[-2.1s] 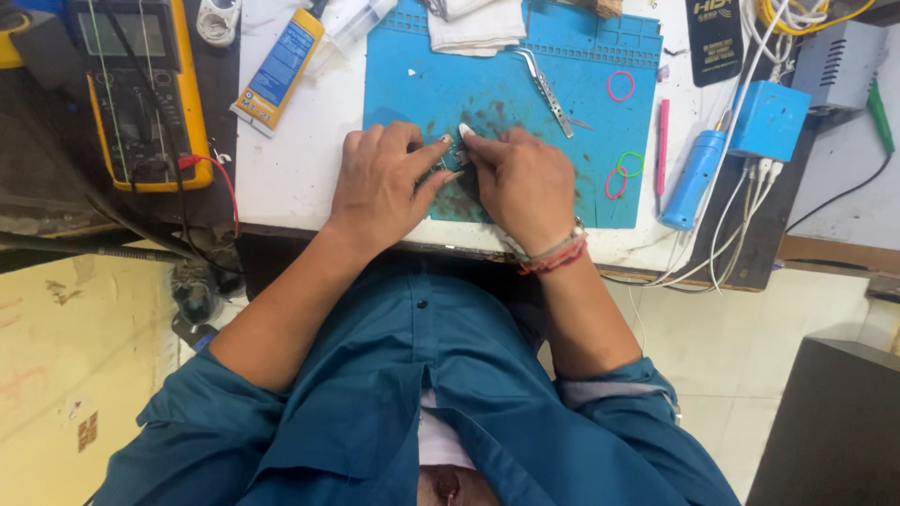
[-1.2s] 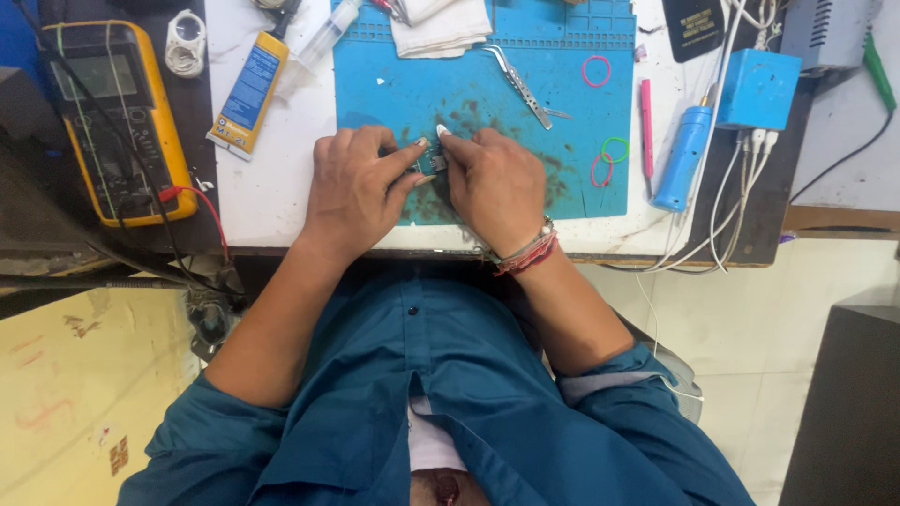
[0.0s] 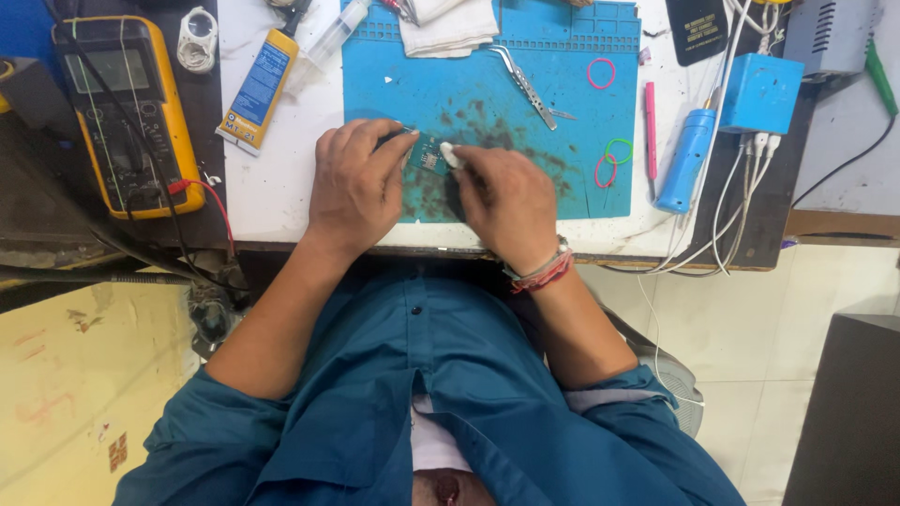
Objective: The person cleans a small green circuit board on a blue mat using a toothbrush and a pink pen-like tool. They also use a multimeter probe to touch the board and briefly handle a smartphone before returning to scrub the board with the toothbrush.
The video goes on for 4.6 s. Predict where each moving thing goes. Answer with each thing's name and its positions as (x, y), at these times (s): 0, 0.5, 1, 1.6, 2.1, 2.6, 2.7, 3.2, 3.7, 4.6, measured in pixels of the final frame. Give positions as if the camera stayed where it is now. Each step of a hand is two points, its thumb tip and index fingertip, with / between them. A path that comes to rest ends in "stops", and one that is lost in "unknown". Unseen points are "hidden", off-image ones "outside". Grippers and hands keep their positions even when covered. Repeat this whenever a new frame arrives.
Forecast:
yellow and white toothbrush: (450, 155) (460, 158) (546, 152) (539, 144) (547, 131) (538, 148) (549, 137) (605, 125) (583, 76) (583, 76)
pink pen-like tool: (651, 135) (651, 135) (651, 135) (651, 135) (651, 135) (651, 135) (651, 135) (651, 135) (653, 120) (497, 192)
left hand: (401, 160)/(413, 138) (448, 194)/(409, 127) (436, 200)/(426, 139) (426, 199)/(436, 138) (427, 197)/(432, 137) (428, 200)/(433, 140) (429, 199)/(434, 138) (434, 194)/(431, 140) (439, 198)/(420, 132) (435, 207)/(440, 199)
right hand: (458, 174)/(455, 151) (485, 166)/(469, 154) (476, 176)/(448, 168) (469, 179)/(442, 172) (467, 173)/(445, 167) (466, 181)/(442, 177) (470, 176)/(447, 170) (524, 137)/(499, 122) (654, 128)/(671, 109) (512, 209)/(548, 180)

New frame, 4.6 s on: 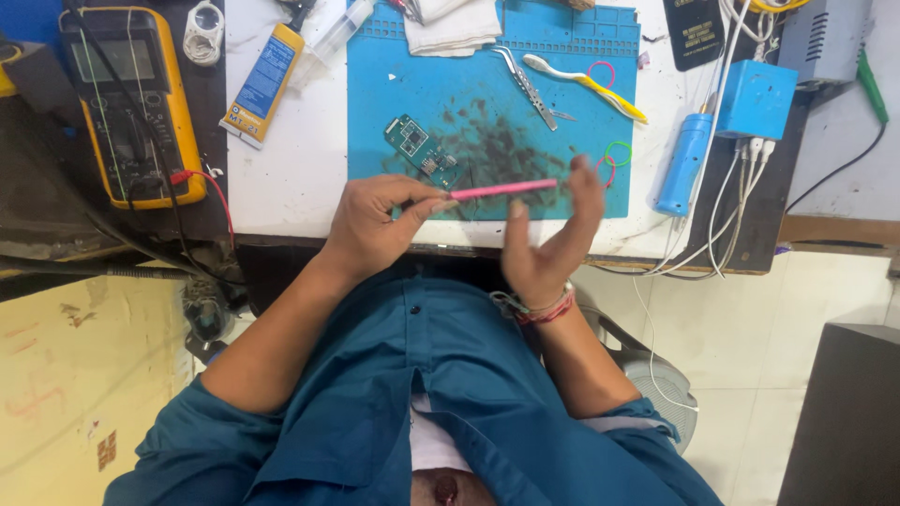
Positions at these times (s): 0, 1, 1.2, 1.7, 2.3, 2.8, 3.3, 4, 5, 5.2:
pink pen-like tool: (501, 190) (543, 181) stops
left hand: (438, 204)/(443, 197) (439, 175)/(430, 135) stops
right hand: (515, 207)/(552, 178) (453, 154)/(452, 147) (455, 154)/(451, 149) (458, 162)/(447, 151) (461, 161)/(450, 151) (453, 154)/(449, 146) stops

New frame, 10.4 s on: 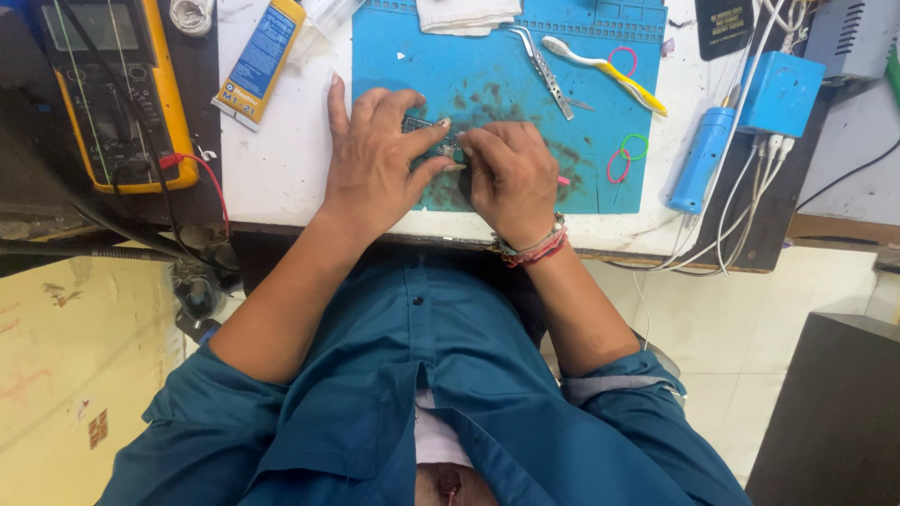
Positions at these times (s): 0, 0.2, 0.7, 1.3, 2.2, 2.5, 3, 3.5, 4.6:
small green circuit board: (439, 145) (439, 144) (440, 141) (431, 127) (442, 127) (441, 126) (445, 138) (447, 135) (424, 125)
left hand: (448, 165)/(445, 129) (449, 164)/(446, 128) (445, 168)/(441, 126) (437, 144)/(434, 112) (438, 145)/(439, 109) (436, 146)/(437, 114) (448, 147)/(425, 136) (449, 146)/(430, 136) (449, 134)/(417, 81)
right hand: (471, 149)/(464, 141) (469, 151)/(464, 142) (477, 140)/(476, 131) (481, 142)/(480, 128) (461, 133)/(463, 127) (466, 132)/(468, 126) (475, 142)/(477, 137) (463, 147)/(468, 140) (490, 143)/(498, 135)

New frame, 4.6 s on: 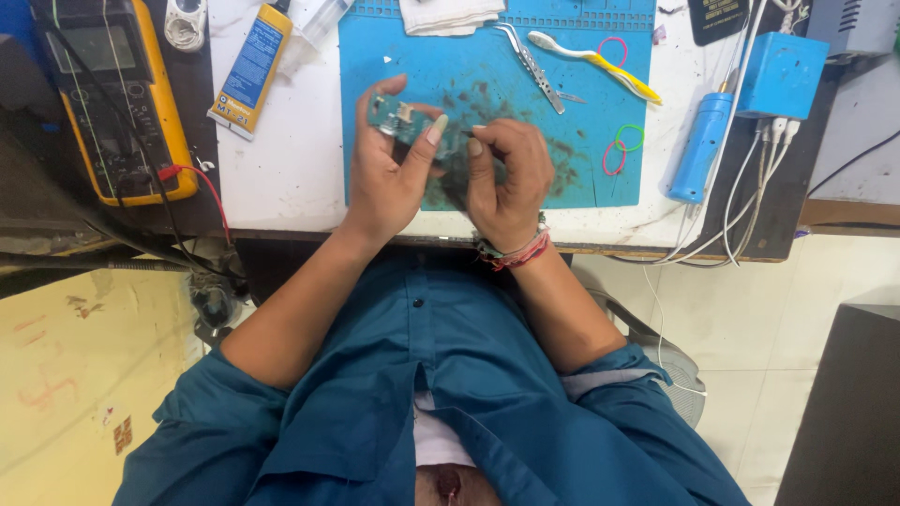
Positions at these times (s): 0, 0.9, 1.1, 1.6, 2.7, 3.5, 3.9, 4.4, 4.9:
small green circuit board: (408, 124) (443, 134) (443, 134) (440, 139) (417, 133) stops
pink pen-like tool: hidden (466, 207) (495, 198) (538, 142) (493, 162) (495, 162) (496, 160) (501, 155) (502, 153)
left hand: (435, 132)/(401, 81) (429, 206)/(427, 206) (420, 193)/(423, 198) (417, 162)/(405, 122) stops
right hand: (474, 138)/(481, 130) (455, 233)/(468, 233) (438, 248)/(449, 226) (495, 113)/(503, 96) (441, 146)/(441, 129) (443, 153)/(439, 141) (443, 148)/(441, 138) stops

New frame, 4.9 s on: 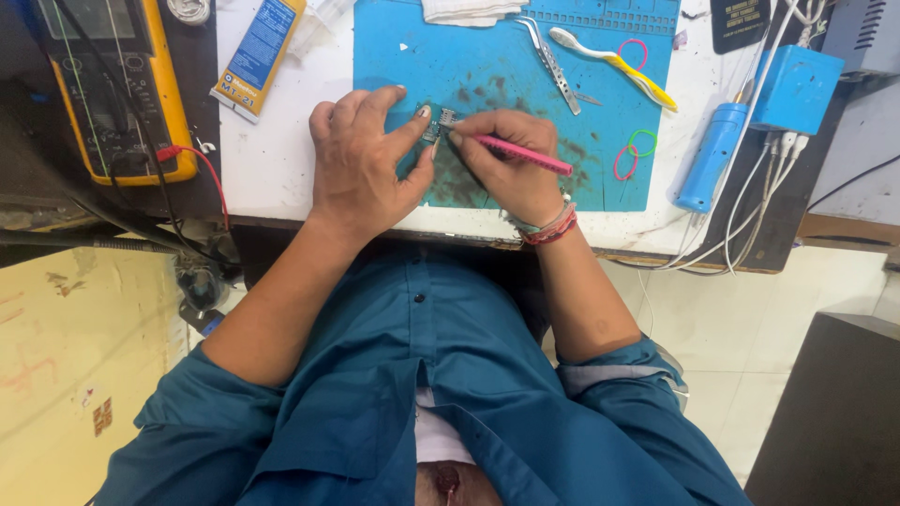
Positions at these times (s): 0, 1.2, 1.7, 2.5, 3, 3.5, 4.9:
small green circuit board: (436, 125) (436, 124) (437, 124) (455, 128) (455, 128) (455, 128) (430, 122)
pink pen-like tool: (516, 150) (514, 145) (523, 145) (512, 196) (485, 175) (566, 199) (554, 164)
left hand: (428, 153)/(422, 118) (429, 152)/(422, 115) (427, 154)/(422, 114) (442, 186)/(442, 168) (439, 184)/(437, 176) (437, 180)/(429, 171) (430, 158)/(428, 138)
right hand: (457, 136)/(458, 126) (459, 129)/(462, 120) (461, 122)/(468, 107) (443, 198)/(452, 179) (497, 183)/(512, 162) (472, 188)/(458, 164) (451, 130)/(449, 124)

